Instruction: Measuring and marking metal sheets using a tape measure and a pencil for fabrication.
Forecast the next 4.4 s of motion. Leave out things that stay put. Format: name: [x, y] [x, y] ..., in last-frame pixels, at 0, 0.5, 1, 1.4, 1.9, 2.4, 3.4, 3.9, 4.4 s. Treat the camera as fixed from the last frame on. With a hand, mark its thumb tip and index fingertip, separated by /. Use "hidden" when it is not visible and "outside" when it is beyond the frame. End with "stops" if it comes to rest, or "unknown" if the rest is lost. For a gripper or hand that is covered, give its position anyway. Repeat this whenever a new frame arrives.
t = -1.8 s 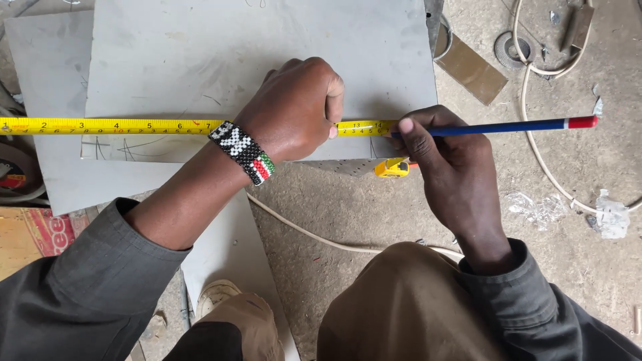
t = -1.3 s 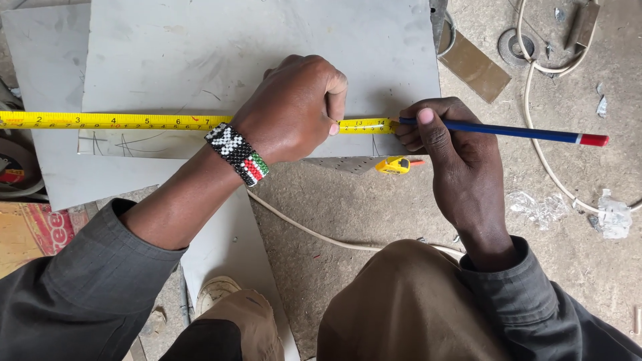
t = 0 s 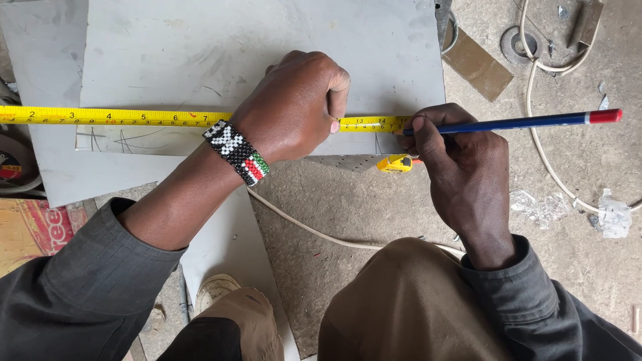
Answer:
yellow tape measure: [395, 163] [395, 164] [398, 161] [397, 161] [396, 165] [395, 162] [402, 164] [390, 183] [507, 247]
blue pencil with red end: [512, 123] [510, 122] [532, 121] [521, 126] [523, 123] [513, 126] [465, 160] [399, 187] [511, 221]
left hand: [327, 124]/[325, 128] [327, 124]/[325, 128] [316, 121]/[325, 127] [302, 123]/[322, 128] [308, 120]/[321, 128] [308, 120]/[319, 126] [322, 119]/[331, 123] [309, 141]/[341, 122] [174, 264]/[226, 252]
right hand: [419, 119]/[410, 132] [422, 115]/[409, 133] [440, 110]/[424, 130] [432, 115]/[418, 129] [433, 113]/[418, 129] [424, 116]/[408, 130] [439, 148]/[429, 130] [393, 178]/[392, 170] [489, 213]/[486, 203]

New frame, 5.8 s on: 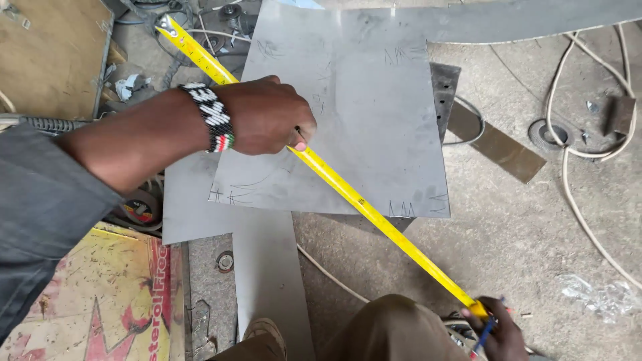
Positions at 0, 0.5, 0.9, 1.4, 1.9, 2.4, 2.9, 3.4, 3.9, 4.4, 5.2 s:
yellow tape measure: [483, 315] [561, 336] [499, 290] [456, 226] [420, 166] [338, 85] [335, 82] outside outside outside outside
blue pencil with red end: [487, 332] [579, 346] [516, 306] [465, 253] [432, 206] [342, 87] [338, 82] outside outside hidden outside
left hand: [287, 136]/[287, 153] [287, 151]/[269, 155] [347, 213]/[387, 222] [359, 218]/[390, 198] [400, 147]/[397, 162] [255, 97]/[242, 102] [185, 12]/[203, 45] outside outside outside outside
right hand: [467, 314]/[476, 305] [533, 339]/[555, 323] [475, 296]/[488, 272] [429, 228]/[449, 196] [395, 172]/[410, 130] [327, 98]/[345, 79] [324, 90]/[346, 80] outside outside outside outside

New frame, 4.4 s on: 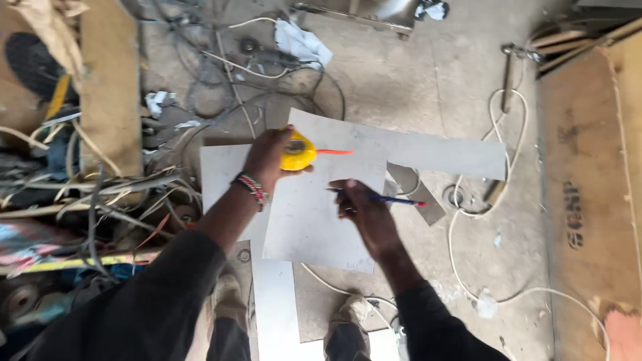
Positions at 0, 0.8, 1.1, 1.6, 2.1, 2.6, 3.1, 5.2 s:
yellow tape measure: [296, 152] [178, 138] [290, 155] [370, 161] [356, 176] [353, 179] [350, 181] [297, 222]
blue pencil with red end: [379, 198] [279, 198] [393, 241] [453, 251] [445, 235] [447, 228] [443, 249] [401, 293]
shiny L-shaped metal piece: [416, 193] [416, 193] [416, 193] [416, 193] [421, 198] [424, 200] [423, 205] [376, 194]
left hand: [294, 121]/[290, 130] [189, 114]/[188, 116] [309, 140]/[300, 135] [387, 155]/[379, 144] [380, 177]/[360, 157] [378, 180]/[360, 161] [372, 179]/[355, 152] [312, 204]/[305, 209]
right hand: [351, 182]/[332, 183] [286, 184]/[256, 177] [384, 229]/[373, 225] [441, 245]/[439, 241] [433, 234]/[434, 232] [442, 220]/[436, 224] [436, 242]/[428, 244] [375, 294]/[382, 282]

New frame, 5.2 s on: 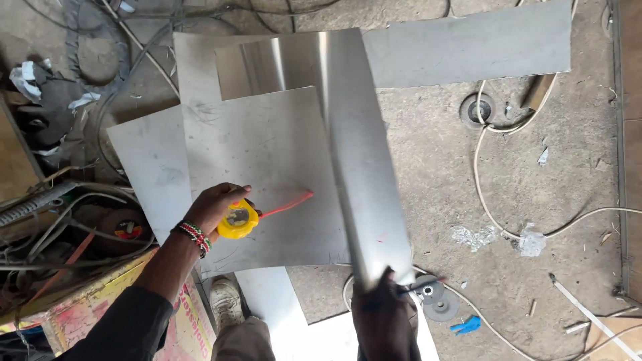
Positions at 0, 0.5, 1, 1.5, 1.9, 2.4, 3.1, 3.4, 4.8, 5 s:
yellow tape measure: [237, 218] [197, 221] [257, 259] [306, 259] [257, 204] [252, 206] stops
blue pencil with red end: [416, 286] [325, 282] [355, 279] [343, 269] [369, 278] [344, 281] [357, 278] [357, 278] [334, 285] [331, 285]
shiny L-shaped metal piece: [356, 140] [312, 143] [315, 150] [315, 150] [315, 150] [312, 151] [320, 148] [320, 150] [284, 157] [285, 160]
left hand: [250, 188]/[243, 196] [220, 190]/[219, 194] [290, 208]/[288, 204] [317, 224]/[305, 208] [261, 188]/[254, 164] [298, 202]/[301, 163] [314, 203]/[310, 157] [314, 202]/[306, 160] [290, 210]/[288, 171] [290, 212]/[285, 171]
right hand: [378, 291]/[386, 273] [297, 277]/[306, 265] [330, 269]/[317, 261] [319, 278]/[311, 268] [355, 279]/[351, 275] [332, 265]/[326, 264] [344, 265]/[335, 267] [343, 266]/[336, 266] [322, 273]/[311, 274] [319, 271]/[312, 272]

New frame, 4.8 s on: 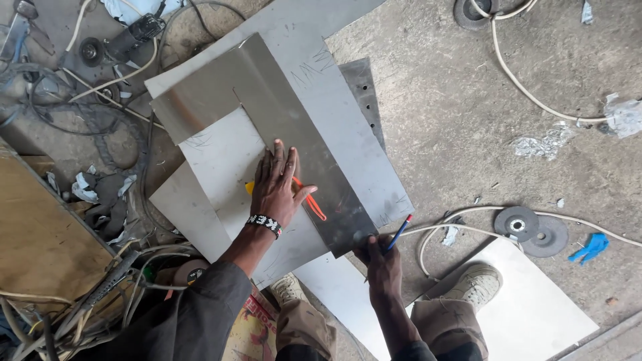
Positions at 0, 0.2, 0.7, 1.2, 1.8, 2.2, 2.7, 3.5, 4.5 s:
left hand: [315, 187]/[293, 147] [315, 188]/[289, 148] [289, 148]/[265, 146] [291, 148]/[270, 156] [301, 148]/[251, 125] [305, 150]/[259, 111] [306, 150]/[268, 111] stops
right hand: [373, 235]/[364, 241] [371, 235]/[366, 240] [369, 238]/[358, 243] [369, 238]/[361, 245] [373, 235]/[362, 244] [373, 232]/[361, 242] [375, 232]/[367, 239] [376, 232]/[379, 230] [377, 231]/[378, 228]

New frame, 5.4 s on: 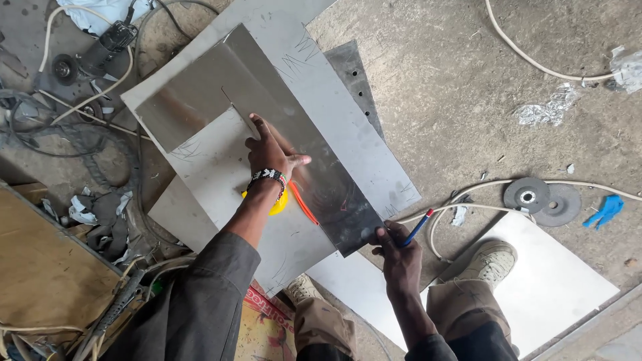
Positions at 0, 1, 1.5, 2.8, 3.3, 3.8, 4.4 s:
blue pencil with red end: [411, 235] [415, 230] [417, 240] [378, 204] [351, 126] [300, 62] [295, 63]
right hand: [381, 229]/[381, 225] [385, 211]/[384, 216] [392, 231]/[388, 228] [363, 194]/[359, 193] [324, 126]/[328, 126] [280, 54]/[275, 60] [281, 56]/[274, 61]

